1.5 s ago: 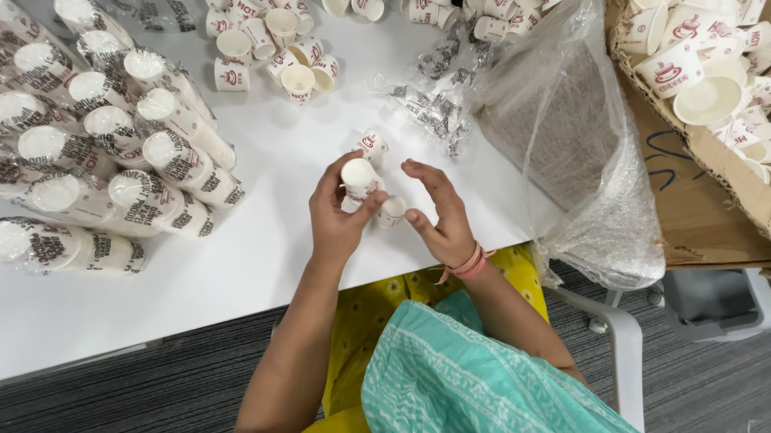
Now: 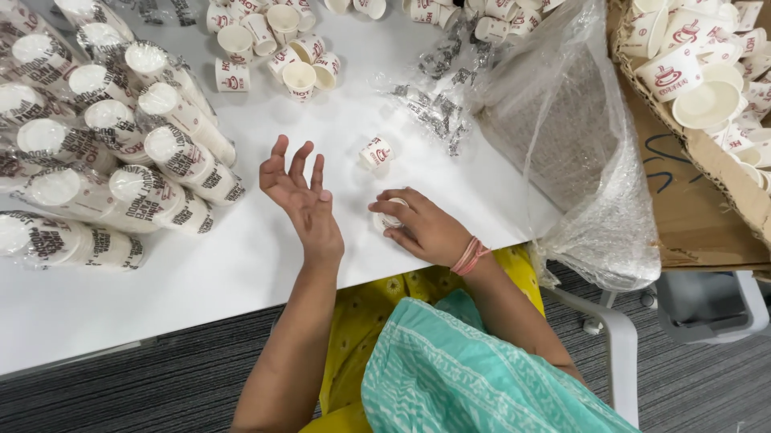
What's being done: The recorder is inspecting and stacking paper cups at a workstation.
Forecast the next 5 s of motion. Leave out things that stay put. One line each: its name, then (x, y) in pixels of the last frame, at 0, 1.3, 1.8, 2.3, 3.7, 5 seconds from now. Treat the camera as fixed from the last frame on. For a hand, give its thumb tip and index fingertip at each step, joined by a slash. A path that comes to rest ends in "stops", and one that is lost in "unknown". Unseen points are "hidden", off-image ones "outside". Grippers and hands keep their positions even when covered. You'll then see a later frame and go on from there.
white printed paper cup: (377, 153) (377, 153) (377, 153) hidden (393, 160) hidden
white printed paper cup: (299, 81) (299, 81) (308, 126) (331, 190) (352, 185) hidden
left hand: (333, 187)/(283, 158) (312, 184)/(284, 160) (319, 182)/(281, 155) (354, 198)/(323, 163) (376, 194)/(340, 170) (367, 207)/(327, 151)
right hand: (390, 232)/(379, 201) (360, 169)/(361, 148) (320, 127)/(310, 103) (357, 202)/(341, 167) (392, 171)/(392, 147) (370, 206)/(339, 167)

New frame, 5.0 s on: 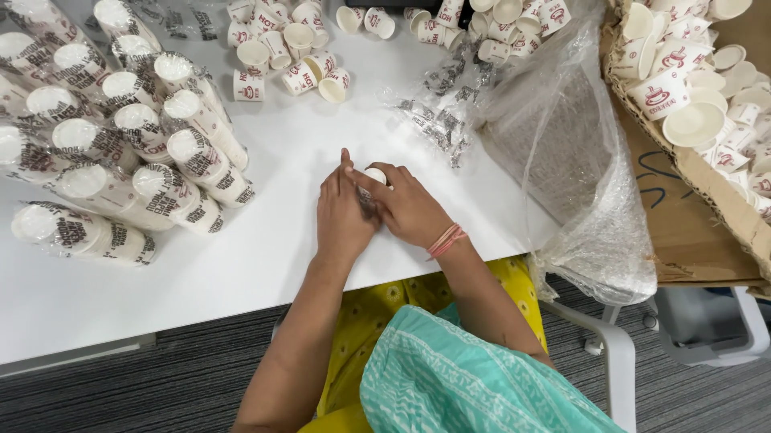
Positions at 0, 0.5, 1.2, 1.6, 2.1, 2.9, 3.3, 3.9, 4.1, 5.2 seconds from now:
white printed paper cup: (334, 85) (334, 85) (341, 111) (359, 164) (355, 170) (355, 170) hidden hidden hidden hidden
white printed paper cup: (319, 66) (319, 66) (319, 66) (319, 66) (319, 66) (370, 108) (359, 163) (303, 159) (303, 158) (354, 181)
white printed paper cup: (300, 78) (300, 78) (300, 78) (300, 78) (300, 78) (300, 78) (300, 78) (300, 78) (300, 78) (288, 145)
left hand: (377, 208)/(341, 152) (378, 206)/(360, 163) (375, 202)/(354, 163) (359, 195)/(336, 158) (373, 195)/(331, 154) (375, 192)/(330, 151) (377, 187)/(348, 161) (327, 177)/(289, 161) (326, 177)/(288, 161) (327, 188)/(292, 168)
right hand: (380, 207)/(353, 167) (356, 124)/(335, 83) (334, 124)/(329, 96) (360, 162)/(351, 143) (337, 101)/(328, 52) (362, 118)/(366, 90) (359, 171)/(357, 162) (350, 182)/(343, 162) (356, 181)/(351, 161) (291, 159)/(271, 135)

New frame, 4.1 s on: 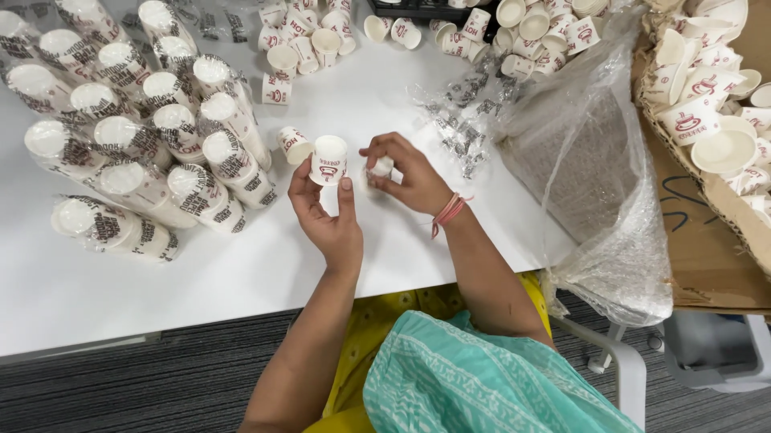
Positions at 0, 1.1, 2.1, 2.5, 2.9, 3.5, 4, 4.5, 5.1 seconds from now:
white printed paper cup: (328, 160) (380, 186) (380, 186) hidden hidden hidden hidden hidden hidden
white printed paper cup: (295, 146) (305, 144) (349, 144) (394, 172) (391, 187) (329, 187) (331, 181) (322, 184) hidden
white printed paper cup: (276, 89) (276, 89) (276, 89) (276, 89) (276, 89) (276, 89) (297, 118) (334, 174) (330, 179)
left hand: (345, 179)/(308, 161) (343, 190)/(310, 168) (345, 193)/(297, 170) (385, 193)/(347, 160) (401, 210)/(370, 160) (354, 188)/(297, 164) (355, 192)/(314, 165) (358, 190)/(311, 165) (360, 189)/(323, 164)
right hand: (372, 184)/(369, 165) (308, 159)/(291, 134) (346, 152)/(331, 122) (403, 182)/(386, 171) (408, 195)/(397, 183) (307, 149)/(275, 101) (309, 127)/(295, 97) (357, 179)/(333, 149) (353, 120)/(340, 61)

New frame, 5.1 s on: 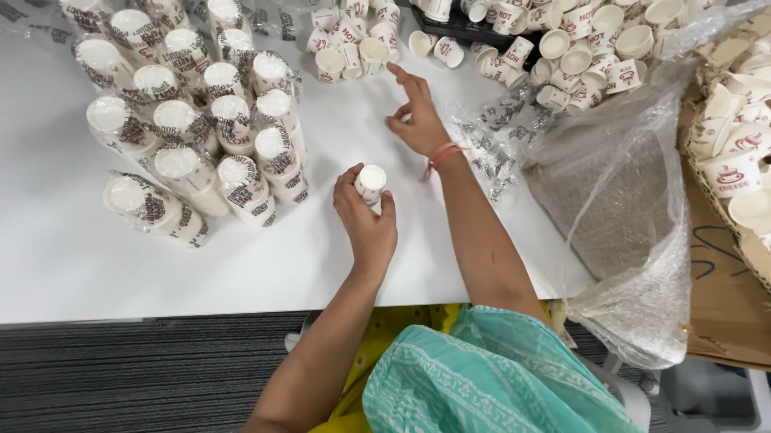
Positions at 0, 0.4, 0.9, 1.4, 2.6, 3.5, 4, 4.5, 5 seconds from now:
white printed paper cup: (373, 54) (381, 86) (411, 151) (378, 182) hidden hidden hidden hidden hidden
white printed paper cup: (351, 60) (351, 60) (351, 60) (351, 60) (408, 178) (395, 182) stops
white printed paper cup: (329, 64) (329, 64) (329, 64) (329, 64) (329, 64) (329, 64) (329, 64) (325, 63) (306, 98)
left hand: (389, 197)/(357, 168) (388, 198)/(361, 170) (389, 199)/(360, 171) (392, 197)/(361, 171) (411, 200)/(385, 172) (413, 206)/(371, 164) (406, 212)/(370, 164) stops
right hand: (389, 129)/(386, 72) (378, 91)/(386, 62) (393, 158)/(411, 127) (379, 199)/(364, 167) (413, 186)/(412, 161) (386, 138)/(385, 111) (345, 105)/(309, 29) (347, 98)/(312, 35) (369, 118)/(358, 102)

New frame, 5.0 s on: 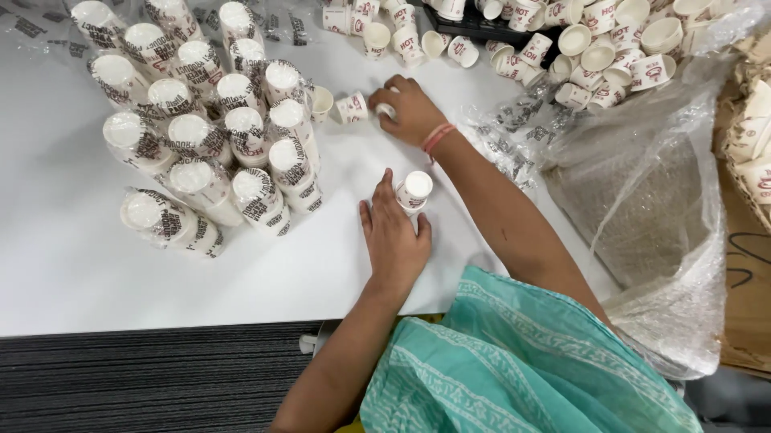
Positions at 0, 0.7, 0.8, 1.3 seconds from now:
white printed paper cup: (385, 109) (487, 162) (467, 176) (412, 192)
white printed paper cup: (351, 108) (409, 211) stops
right hand: (385, 122)/(373, 105) (478, 176)/(483, 141) (455, 188)/(461, 151) (441, 198)/(442, 165)

